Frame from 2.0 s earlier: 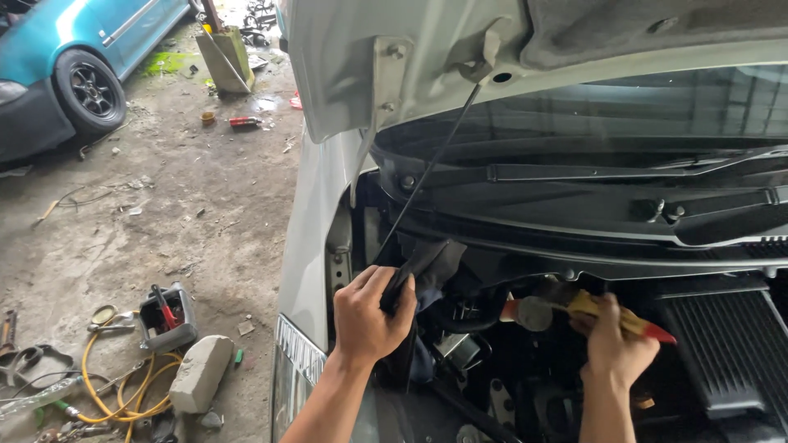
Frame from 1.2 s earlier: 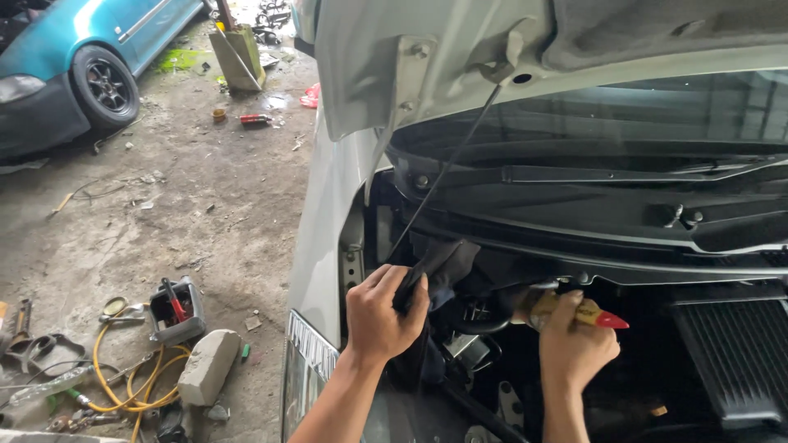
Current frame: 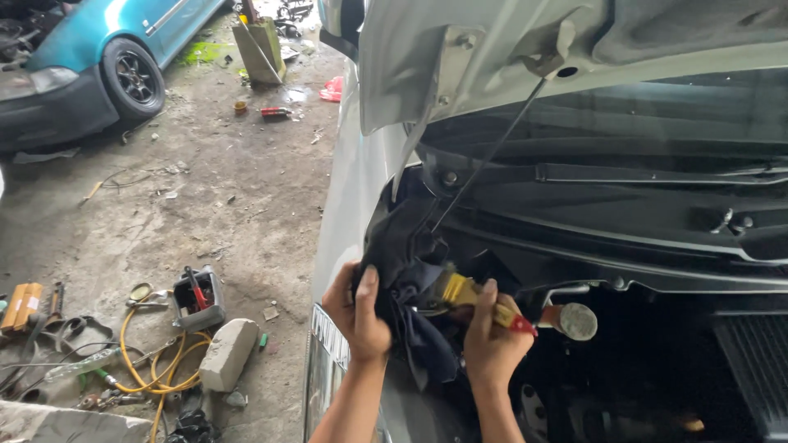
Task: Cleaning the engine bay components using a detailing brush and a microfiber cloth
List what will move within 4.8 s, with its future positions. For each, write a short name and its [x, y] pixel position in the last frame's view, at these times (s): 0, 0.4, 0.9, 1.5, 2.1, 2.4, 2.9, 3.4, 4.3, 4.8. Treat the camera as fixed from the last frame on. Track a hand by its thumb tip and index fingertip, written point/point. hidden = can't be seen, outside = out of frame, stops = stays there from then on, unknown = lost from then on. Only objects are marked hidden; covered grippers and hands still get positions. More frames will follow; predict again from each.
yellow brush with red tip: [475, 298] [463, 312] [490, 333] [487, 344] [489, 369] [525, 401] outside outside outside outside
dark microfiber cloth: [410, 281] [412, 285] [415, 295] [419, 292] [418, 292] [436, 302] [453, 318] [463, 334] [466, 341] [459, 327]
left hand: [371, 276]/[377, 290] [376, 274]/[378, 287] [382, 273]/[387, 284] [388, 275]/[390, 289] [390, 275]/[392, 288] [409, 283]/[406, 292] [431, 297]/[420, 299] [445, 306]/[425, 314] [450, 309]/[434, 319] [438, 302]/[427, 308]
right hand: [485, 288]/[473, 315] [446, 306]/[452, 330] [493, 315]/[485, 338] [488, 326]/[484, 353] [497, 343]/[493, 385] [540, 377]/[529, 407] outside outside outside outside

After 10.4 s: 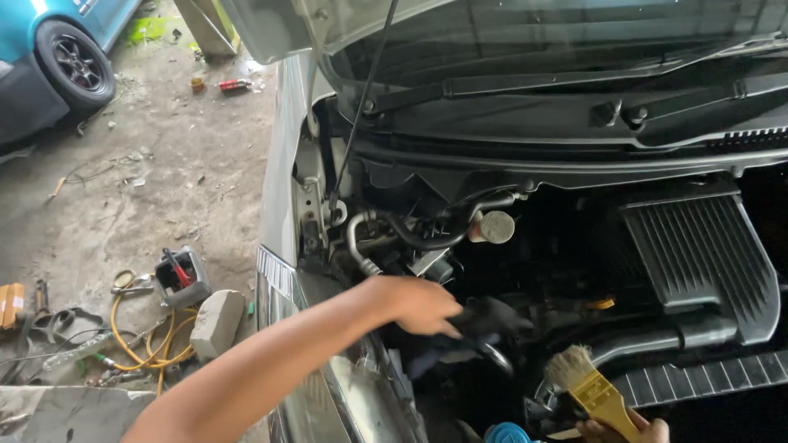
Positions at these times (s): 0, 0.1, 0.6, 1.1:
dark microfiber cloth: [474, 330] [473, 325] [482, 336] [509, 376]
left hand: [458, 339]/[441, 320] [462, 342]/[452, 327] [449, 333]/[446, 331] [493, 378]/[499, 367]
right hand: [595, 417]/[609, 411] [645, 418]/[608, 399] [580, 424]/[606, 424] [575, 427]/[610, 427]

